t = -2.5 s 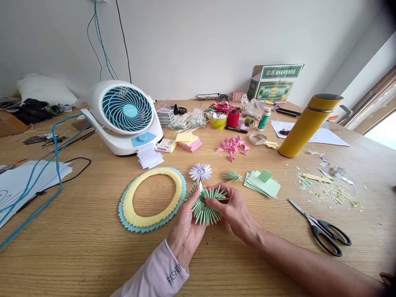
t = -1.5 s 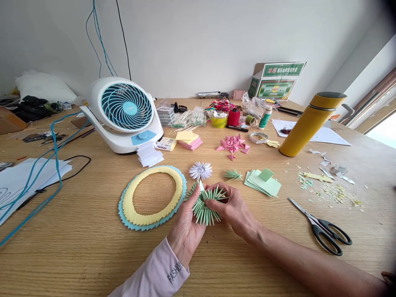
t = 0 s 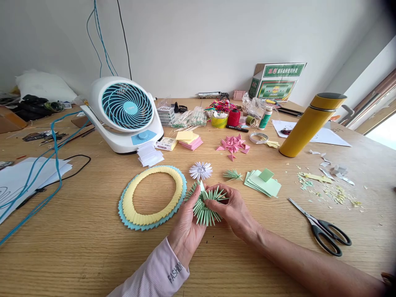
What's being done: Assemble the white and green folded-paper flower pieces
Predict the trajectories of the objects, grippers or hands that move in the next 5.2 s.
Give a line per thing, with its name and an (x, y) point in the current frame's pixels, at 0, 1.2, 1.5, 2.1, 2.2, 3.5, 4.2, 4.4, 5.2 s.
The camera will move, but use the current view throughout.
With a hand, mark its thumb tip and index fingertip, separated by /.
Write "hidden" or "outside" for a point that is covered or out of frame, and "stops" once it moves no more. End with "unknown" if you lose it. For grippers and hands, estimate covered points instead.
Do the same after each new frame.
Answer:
left hand: (201, 186)/(204, 184) (205, 190)/(207, 186) (204, 189)/(206, 186) (202, 188)/(204, 187) (202, 188)/(205, 187) (203, 189)/(207, 187) (205, 191)/(207, 187) (206, 190)/(207, 186) (209, 190)/(207, 185)
right hand: (205, 202)/(206, 195) (204, 196)/(210, 193) (204, 197)/(208, 194) (203, 200)/(206, 196) (203, 200)/(206, 196) (204, 198)/(207, 195) (206, 196)/(210, 194) (205, 199)/(210, 193) (206, 201)/(213, 192)

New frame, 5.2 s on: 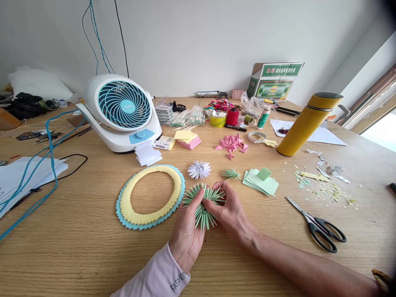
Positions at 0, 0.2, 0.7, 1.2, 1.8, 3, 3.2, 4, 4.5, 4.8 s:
left hand: (208, 189)/(205, 184) (207, 189)/(206, 184) (206, 189)/(205, 186) (208, 190)/(207, 188) (204, 190)/(205, 187) (202, 190)/(202, 187) (206, 191)/(204, 187) (213, 194)/(203, 182) (212, 193)/(206, 185) (209, 191)/(208, 185)
right hand: (205, 200)/(212, 191) (205, 200)/(212, 192) (204, 201)/(209, 191) (205, 201)/(210, 192) (204, 197)/(208, 189) (208, 193)/(208, 189) (211, 191)/(209, 191) (216, 183)/(213, 184) stops

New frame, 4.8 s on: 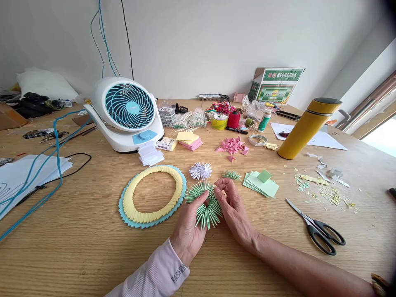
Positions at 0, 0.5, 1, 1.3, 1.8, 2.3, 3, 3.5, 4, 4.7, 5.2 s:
left hand: (211, 191)/(209, 185) (210, 192)/(209, 185) (209, 193)/(207, 185) (211, 195)/(207, 183) (208, 190)/(208, 185) (213, 193)/(207, 182) (213, 194)/(207, 181) (206, 187)/(209, 183) (199, 185)/(208, 182) (195, 185)/(205, 182) (187, 182)/(199, 180)
right hand: (216, 186)/(216, 189) (216, 187)/(209, 182) (216, 186)/(208, 179) (215, 187)/(207, 179) (217, 186)/(208, 178) (217, 186)/(209, 178) (218, 187)/(210, 178) (218, 186)/(210, 177) (220, 186)/(213, 174) (216, 191)/(206, 189) (201, 215)/(197, 205)

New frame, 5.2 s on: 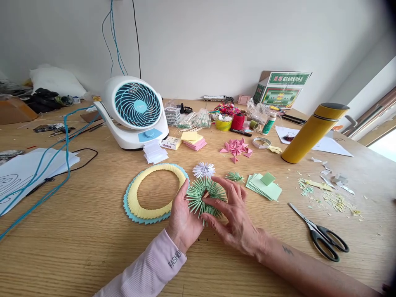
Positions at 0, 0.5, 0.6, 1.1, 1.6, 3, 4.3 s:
green folded-paper flower ring: (206, 198) (204, 204) (204, 205) (206, 202) (208, 203) (215, 201) (208, 201)
left hand: (191, 180)/(203, 179) (196, 183)/(205, 180) (197, 183)/(207, 180) (203, 181)/(209, 181) (195, 180)/(212, 180) (209, 184)/(215, 180) (207, 186)/(210, 180)
right hand: (205, 214)/(201, 203) (207, 213)/(197, 188) (205, 215)/(194, 191) (203, 215)/(194, 190) (212, 217)/(204, 188) (212, 196)/(213, 183) (224, 189)/(216, 177)

